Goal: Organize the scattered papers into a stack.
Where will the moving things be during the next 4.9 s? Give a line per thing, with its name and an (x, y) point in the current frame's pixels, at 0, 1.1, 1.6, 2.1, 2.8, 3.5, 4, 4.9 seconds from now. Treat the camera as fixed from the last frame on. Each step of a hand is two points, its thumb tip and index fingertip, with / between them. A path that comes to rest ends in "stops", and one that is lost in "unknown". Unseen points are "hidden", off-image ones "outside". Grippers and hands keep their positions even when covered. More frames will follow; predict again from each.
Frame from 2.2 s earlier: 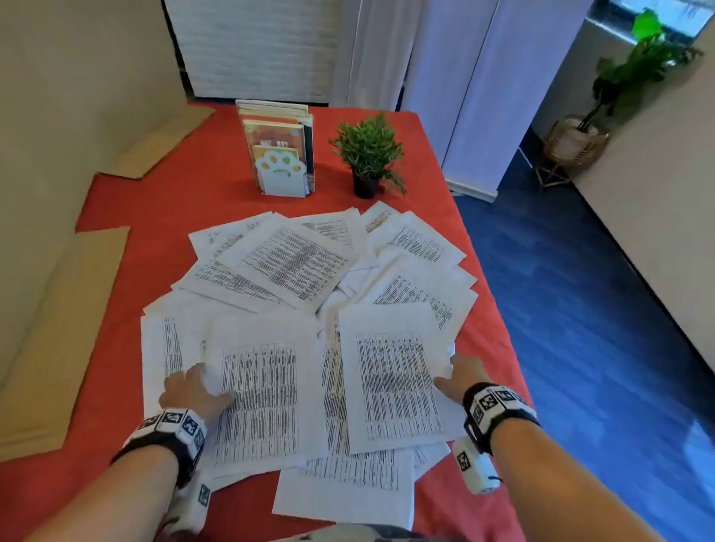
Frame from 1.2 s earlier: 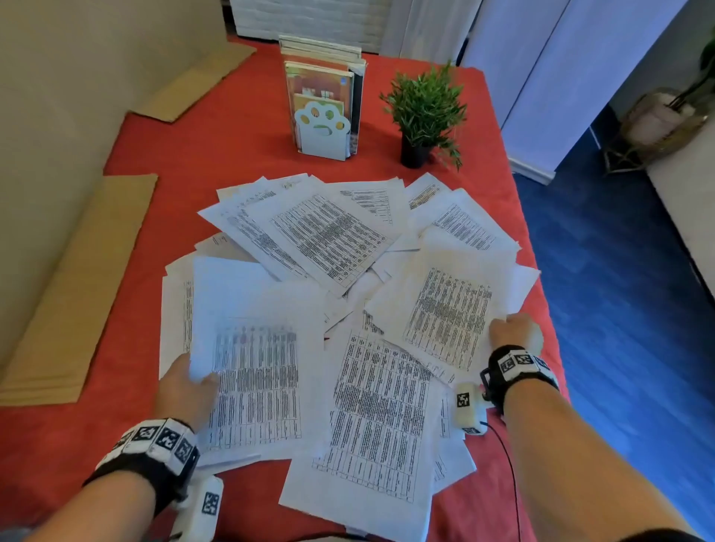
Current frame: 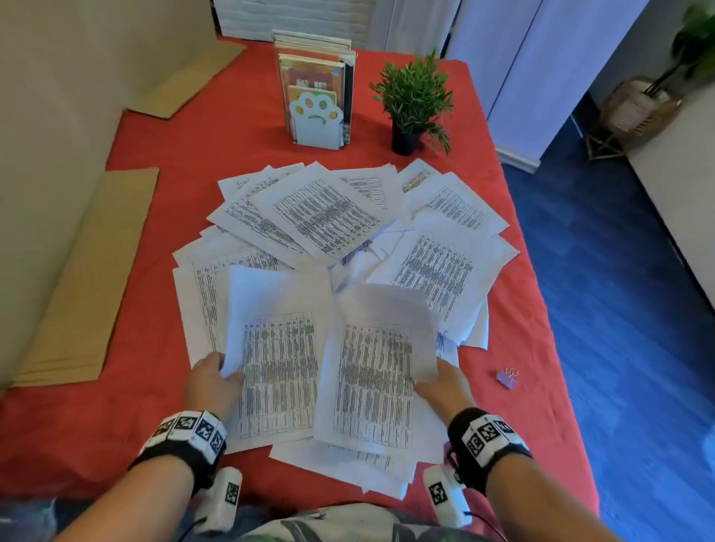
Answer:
stack of printed papers: (275, 363) (342, 333) (299, 324) (338, 324) (341, 336) (279, 331) (349, 314) (381, 321)
printed paper sheet: (322, 213) (322, 213) (322, 213) (322, 213) (322, 213) (322, 213) (322, 213) (285, 207)
left hand: (237, 373)/(229, 367) (299, 342)/(287, 326) (256, 340)/(249, 327) (306, 305)/(299, 316) (300, 349)/(279, 322) (217, 345)/(215, 319) (284, 335)/(287, 303) (265, 257)/(260, 251)
right hand: (417, 377)/(416, 374) (397, 328)/(402, 305) (428, 305)/(421, 279) (342, 359)/(343, 345) (447, 272)/(458, 271) (498, 256)/(495, 265) (400, 298)/(419, 291) (426, 323)/(440, 314)

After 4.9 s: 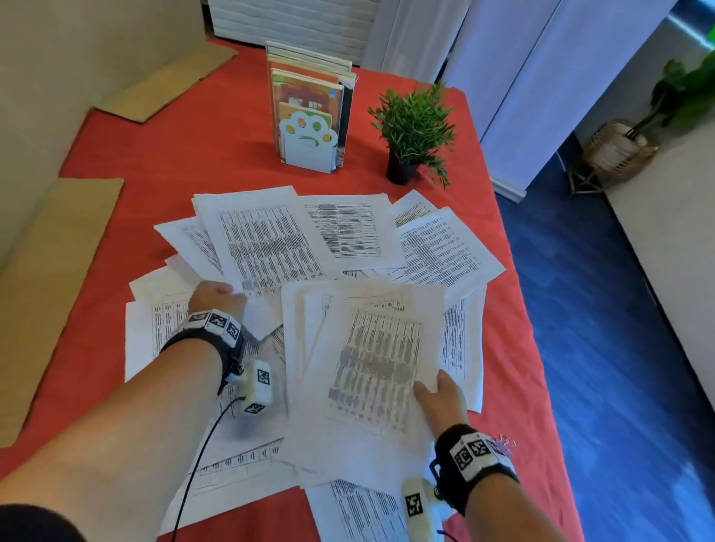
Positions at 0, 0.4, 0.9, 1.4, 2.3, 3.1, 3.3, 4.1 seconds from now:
stack of printed papers: (366, 374) (401, 348) (324, 402) (325, 406) (383, 370) (394, 397) (391, 409) (386, 341)
printed paper sheet: (266, 246) (207, 332) hidden hidden hidden hidden hidden hidden
left hand: (239, 297)/(234, 289) (177, 368)/(185, 343) (240, 387)/(232, 363) (280, 417)/(262, 372) (323, 399)/(291, 341) (354, 358)/(294, 319) (342, 332)/(306, 313) (331, 342)/(327, 337)
right hand: (417, 382)/(432, 369) (445, 365)/(446, 364) (394, 373)/(390, 379) (387, 397)/(392, 366) (433, 420)/(430, 369) (427, 435)/(428, 394) (428, 441)/(424, 410) (421, 365)/(421, 347)

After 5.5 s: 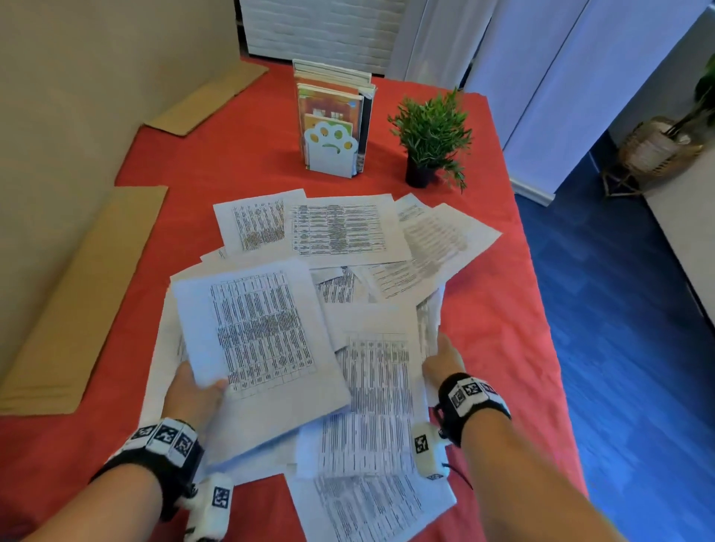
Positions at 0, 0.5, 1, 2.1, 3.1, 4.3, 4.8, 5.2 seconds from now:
stack of printed papers: (261, 349) (258, 346) (367, 330) (491, 331) stops
stack of printed papers: (371, 397) (371, 397) (371, 397) (371, 397) (342, 447) (318, 363) (292, 321) (269, 325)
left hand: (220, 383)/(207, 362) (218, 377)/(203, 362) (333, 344)/(319, 326) (227, 378)/(201, 351) (194, 337)/(191, 355) (221, 365)/(230, 361) (183, 376)/(166, 342) (180, 380)/(178, 369)
right hand: (435, 363)/(433, 337) (380, 357)/(394, 321) (427, 349)/(423, 333) (409, 367)/(406, 371) (400, 407)/(396, 417) (382, 352)/(383, 361) (340, 320)/(343, 315) (318, 313)/(320, 314)

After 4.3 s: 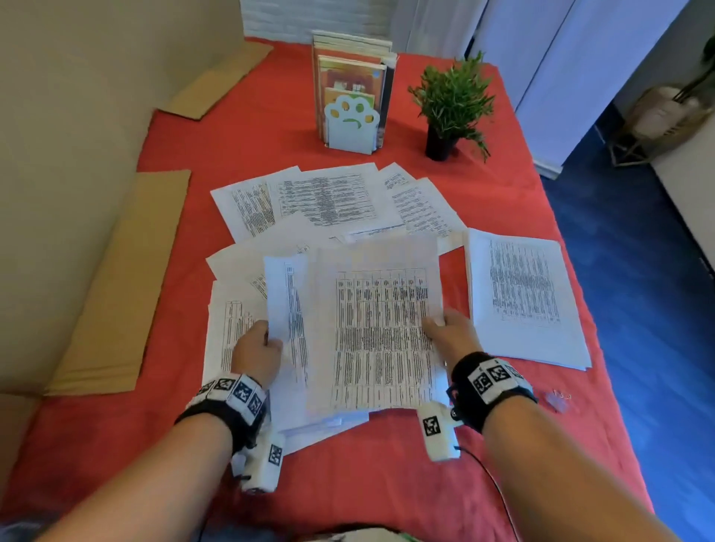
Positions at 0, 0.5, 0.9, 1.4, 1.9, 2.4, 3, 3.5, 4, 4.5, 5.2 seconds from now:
stack of printed papers: (369, 330) (323, 287) (296, 286) (294, 329) (368, 283) (377, 274) (364, 352) (369, 286) (375, 284) (379, 290) (353, 275)
printed paper sheet: (332, 200) (332, 200) (332, 200) (332, 200) (332, 200) (332, 200) (332, 200) (302, 249) (268, 274) (246, 268) (276, 287)
left hand: (270, 339)/(277, 335) (233, 351)/(212, 320) (231, 356)/(227, 345) (211, 355)/(219, 330) (261, 290)/(240, 281) (269, 287)/(247, 279) (246, 370)/(221, 337) (262, 284)/(235, 273) (200, 300)/(184, 291) (194, 295)/(193, 292) (210, 284)/(207, 281)
right hand: (426, 318)/(429, 326) (381, 290)/(382, 286) (357, 286)/(359, 286) (359, 320)/(368, 327) (421, 306)/(418, 296) (425, 289)/(423, 291) (427, 349)/(429, 351) (424, 309)/(428, 315) (440, 301)/(440, 300) (447, 306)/(441, 291) (413, 288)/(409, 283)

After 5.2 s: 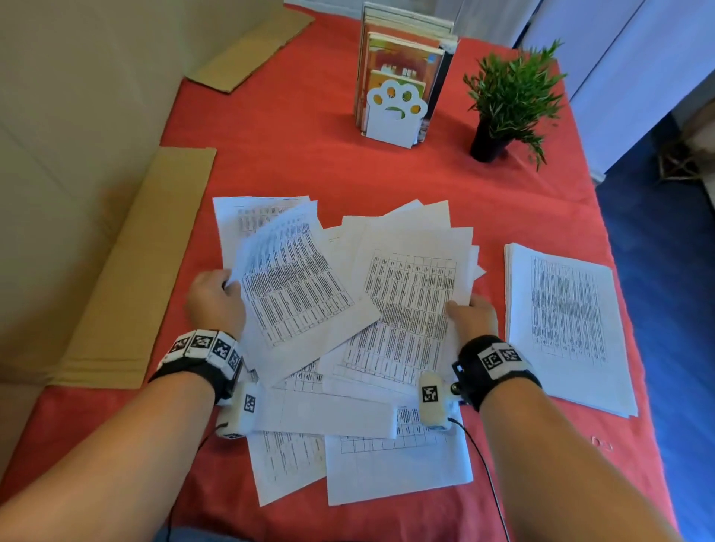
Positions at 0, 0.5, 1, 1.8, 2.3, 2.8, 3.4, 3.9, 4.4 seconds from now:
stack of printed papers: (404, 313) (404, 296) (419, 350) (447, 351) (391, 371) (381, 357) (400, 367) (405, 395) (435, 365)
printed paper sheet: (297, 285) (293, 297) (284, 302) (325, 291) hidden hidden hidden hidden hidden
left hand: (230, 282)/(227, 278) (232, 295)/(204, 268) (213, 284)/(208, 283) (252, 275)/(256, 266) (342, 334)/(339, 325) (299, 338)/(313, 322) (331, 331)/(338, 333) (303, 314)/(315, 301) (303, 357)/(316, 349)
right hand: (450, 309)/(445, 302) (451, 295)/(445, 288) (469, 332)/(469, 310) (501, 346)/(494, 326) (436, 348)/(439, 345) (435, 360)/(431, 340) (453, 358)/(453, 336) (461, 367)/(456, 356) (489, 369)/(490, 353)

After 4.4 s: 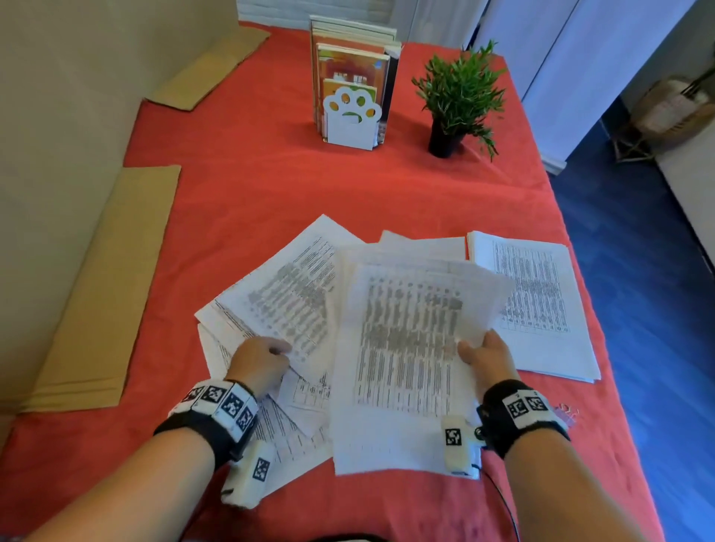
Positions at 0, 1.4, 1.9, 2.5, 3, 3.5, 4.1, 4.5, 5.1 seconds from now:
stack of printed papers: (409, 352) (372, 338) (398, 353) (350, 365) (338, 374) (345, 375) (406, 269) (405, 297) (415, 320)
left hand: (279, 357)/(291, 348) (309, 344)/(310, 337) (275, 376)/(257, 337) (273, 378)/(262, 333) (280, 334)/(275, 326) (311, 344)/(296, 319) (351, 292)/(329, 248) (348, 303)/(336, 264) (339, 228)/(310, 215)
right hand: (458, 349)/(458, 335) (424, 335)/(430, 317) (449, 355)/(448, 341) (401, 348)/(404, 339) (398, 343)/(402, 308) (399, 350)/(404, 316) (454, 321)/(463, 270) (454, 344)/(451, 311) (453, 349)/(455, 309)

